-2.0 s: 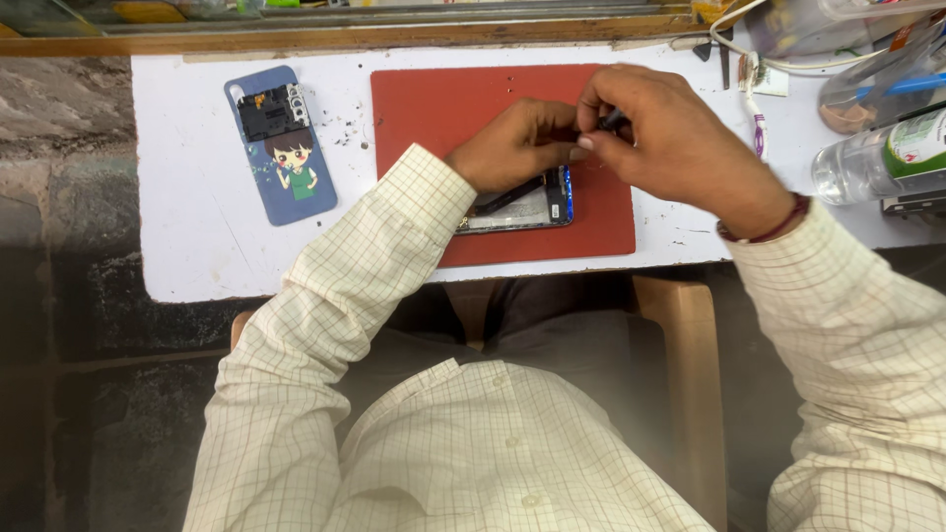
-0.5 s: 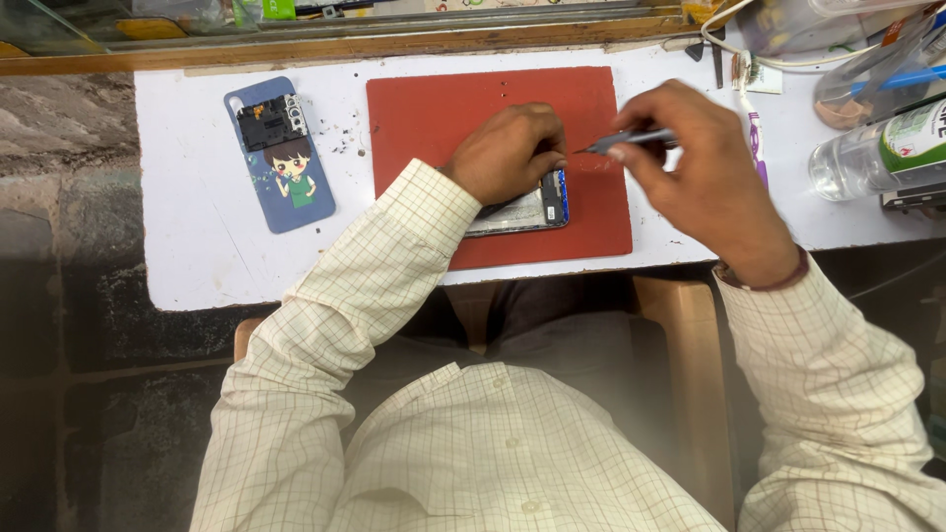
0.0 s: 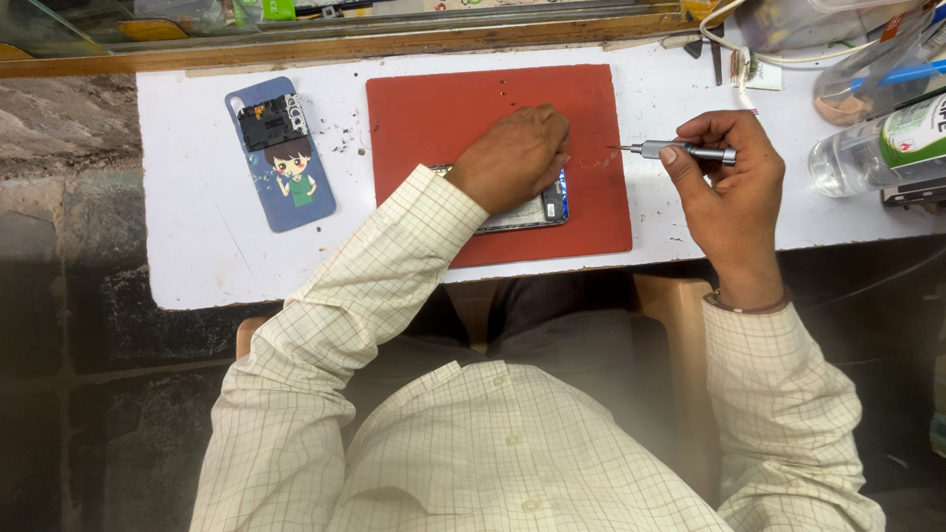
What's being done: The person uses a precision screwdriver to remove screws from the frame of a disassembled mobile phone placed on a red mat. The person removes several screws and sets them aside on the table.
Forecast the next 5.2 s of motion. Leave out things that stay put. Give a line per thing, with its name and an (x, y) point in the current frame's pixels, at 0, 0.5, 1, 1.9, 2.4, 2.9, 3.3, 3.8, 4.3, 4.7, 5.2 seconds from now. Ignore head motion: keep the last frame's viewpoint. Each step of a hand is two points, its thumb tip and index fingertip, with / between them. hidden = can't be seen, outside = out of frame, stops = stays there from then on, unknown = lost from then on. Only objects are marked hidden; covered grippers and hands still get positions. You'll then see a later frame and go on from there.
grey precision screwdriver: (674, 151) (663, 159) (659, 159) (553, 236) (538, 233) (533, 236) (529, 238) (531, 243) (609, 186) (595, 158) (618, 161)
left hand: (564, 157)/(548, 151) (553, 152)/(552, 145) (549, 148)/(543, 151) (564, 145)/(548, 146) (564, 149)/(548, 154) (568, 159)/(550, 167) (589, 158)/(573, 161) (541, 92)/(539, 103) (519, 92)/(515, 103) (530, 113)/(532, 130) (533, 126)/(544, 132)
right hand: (664, 149)/(685, 134) (650, 156)/(669, 146) (646, 155)/(664, 149) (566, 233)/(562, 220) (565, 235)/(553, 216) (567, 234)/(552, 215) (558, 233)/(551, 224) (559, 237)/(553, 229) (579, 185)/(575, 177) (539, 130)/(548, 116) (558, 128)/(558, 120)

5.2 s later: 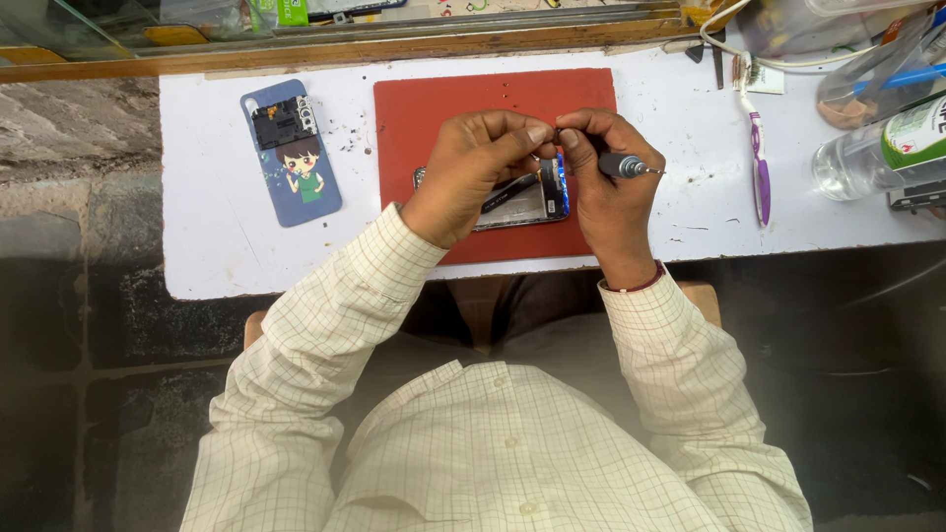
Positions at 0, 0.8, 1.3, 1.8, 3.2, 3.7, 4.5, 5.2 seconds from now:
grey precision screwdriver: (619, 164) (579, 188) (594, 183) (574, 188) (602, 188) (597, 184) (573, 185) (600, 164)
left hand: (535, 130)/(547, 136) (539, 138)/(539, 143) (546, 140)/(545, 141) (539, 141)/(535, 147) (550, 141)/(556, 134) (547, 138)/(549, 139) (539, 145)/(528, 150) (518, 133)/(523, 143)
right hand: (560, 132)/(560, 124) (552, 136)/(556, 133) (557, 133)/(557, 131) (551, 134)/(556, 135) (565, 131)/(566, 130) (557, 136)/(557, 132) (556, 137)/(557, 147) (564, 127)/(559, 133)

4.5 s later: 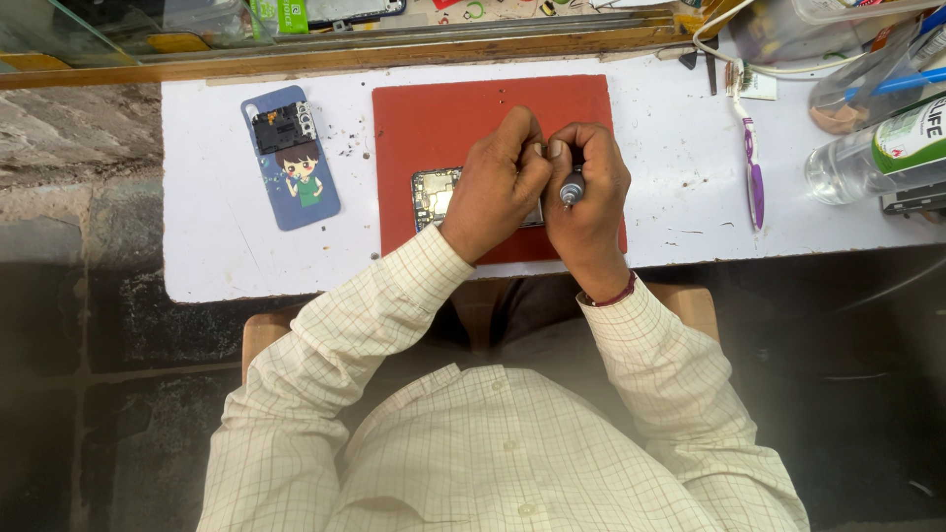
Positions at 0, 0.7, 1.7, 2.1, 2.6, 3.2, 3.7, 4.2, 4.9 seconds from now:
grey precision screwdriver: (572, 186) (599, 166) (701, 119) (772, 108) (688, 142) (625, 174) (587, 158) (606, 157) (608, 165)
left hand: (539, 147)/(528, 152) (518, 135)/(523, 145) (504, 341)/(502, 335) (443, 234)/(436, 209) (443, 256)/(434, 177) (447, 244)/(436, 164) stops
right hand: (556, 139)/(557, 149) (563, 129)/(559, 135) (674, 121)/(678, 125) (733, 121)/(731, 110) (671, 155)/(671, 141) (614, 186)/(624, 161) (561, 157)/(573, 164) (579, 161)/(580, 166) (581, 174)/(579, 160)

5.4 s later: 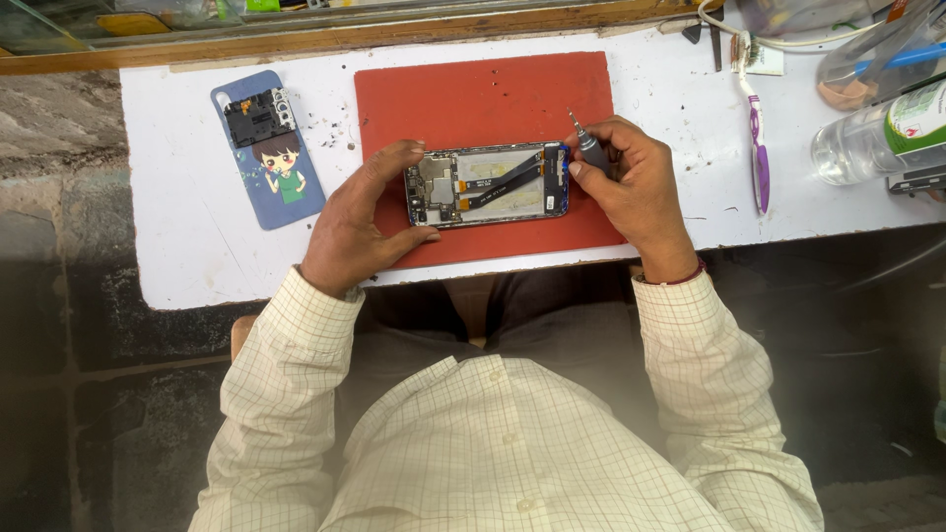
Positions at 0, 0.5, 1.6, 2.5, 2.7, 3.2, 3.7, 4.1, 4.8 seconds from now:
grey precision screwdriver: (591, 149) (597, 161) (600, 148) (611, 142) (611, 149) (602, 152) (599, 181) (586, 185) (610, 167)
left hand: (438, 240)/(419, 154) (439, 238)/(416, 153) (437, 232)/(413, 163) (564, 224)/(552, 142) (564, 229)/(555, 140) (560, 236)/(552, 136) (560, 236)/(553, 136) (558, 234)/(551, 139) (560, 237)/(548, 152)
right hand: (572, 167)/(569, 145) (572, 174)/(580, 169) (574, 174)/(574, 169) (586, 163)/(577, 134) (585, 172)/(576, 151) (574, 176)/(574, 156) (577, 176)/(575, 170) (582, 178)/(582, 177) (576, 184)/(582, 181)

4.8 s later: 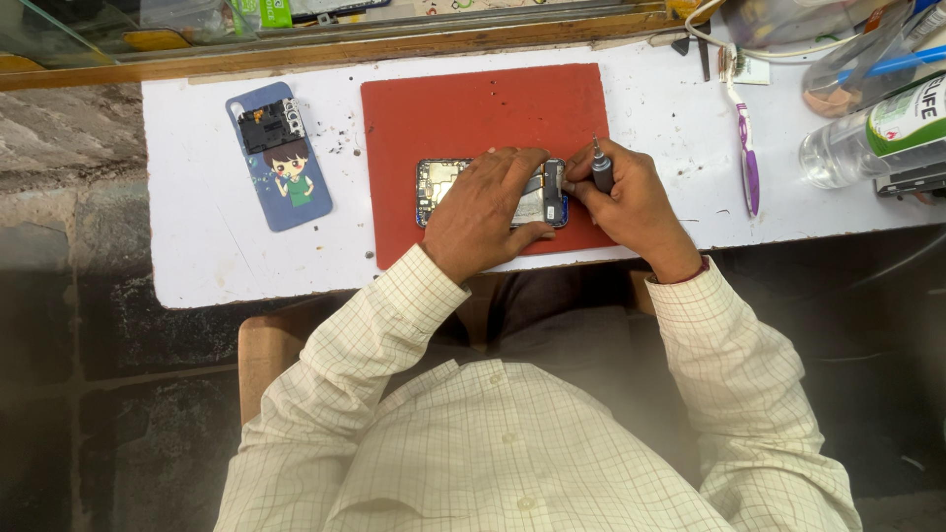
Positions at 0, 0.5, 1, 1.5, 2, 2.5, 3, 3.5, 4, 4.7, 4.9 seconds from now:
grey precision screwdriver: (602, 170) (661, 159) (650, 125) (659, 127) (640, 119) (642, 133) (657, 129) (643, 189) (628, 189) (622, 182) (617, 181)
left hand: (555, 238)/(542, 156) (551, 233)/(539, 150) (550, 233)/(542, 149) (550, 233)/(542, 150) (550, 232)/(542, 150) (547, 233)/(543, 153) (550, 246)/(549, 166) (452, 240)/(427, 158) (443, 240)/(416, 165) stops
right hand: (569, 187)/(575, 184) (619, 177)/(632, 166) (623, 149)/(631, 143) (628, 142)/(632, 139) (612, 132)/(624, 124) (621, 137)/(616, 129) (648, 145)/(650, 101) (631, 199)/(654, 169) (611, 201)/(646, 166) (605, 191)/(638, 162) (601, 189)/(625, 163)

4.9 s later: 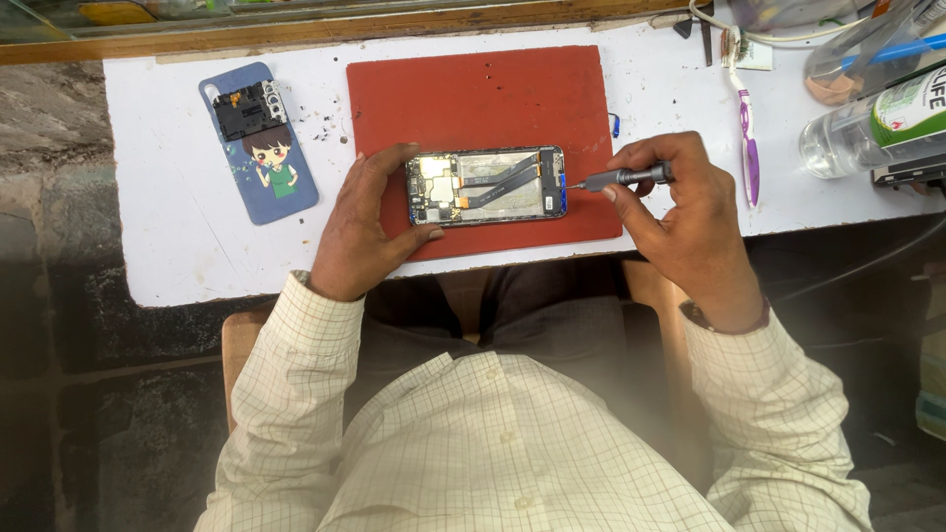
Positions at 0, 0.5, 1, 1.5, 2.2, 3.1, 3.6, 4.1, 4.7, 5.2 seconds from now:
grey precision screwdriver: (625, 176) (577, 172) (596, 163) (585, 167) (597, 163) (659, 183) (669, 188) (672, 188) (632, 169) (618, 161)
left hand: (442, 237)/(412, 150) (442, 235)/(412, 143) (440, 236)/(411, 143) (442, 237)/(413, 144) (441, 238)/(413, 144) (527, 203)/(543, 174) (559, 181)/(589, 157) (570, 187)/(580, 181) (456, 227)/(427, 163) (436, 240)/(414, 158)
right hand: (607, 184)/(634, 157) (566, 158)/(579, 137) (576, 176)/(589, 142) (570, 174)/(575, 145) (582, 175)/(597, 148) (646, 189)/(670, 172) (658, 195)/(682, 182) (659, 193)/(684, 179) (616, 173)/(640, 144) (604, 167)/(623, 140)

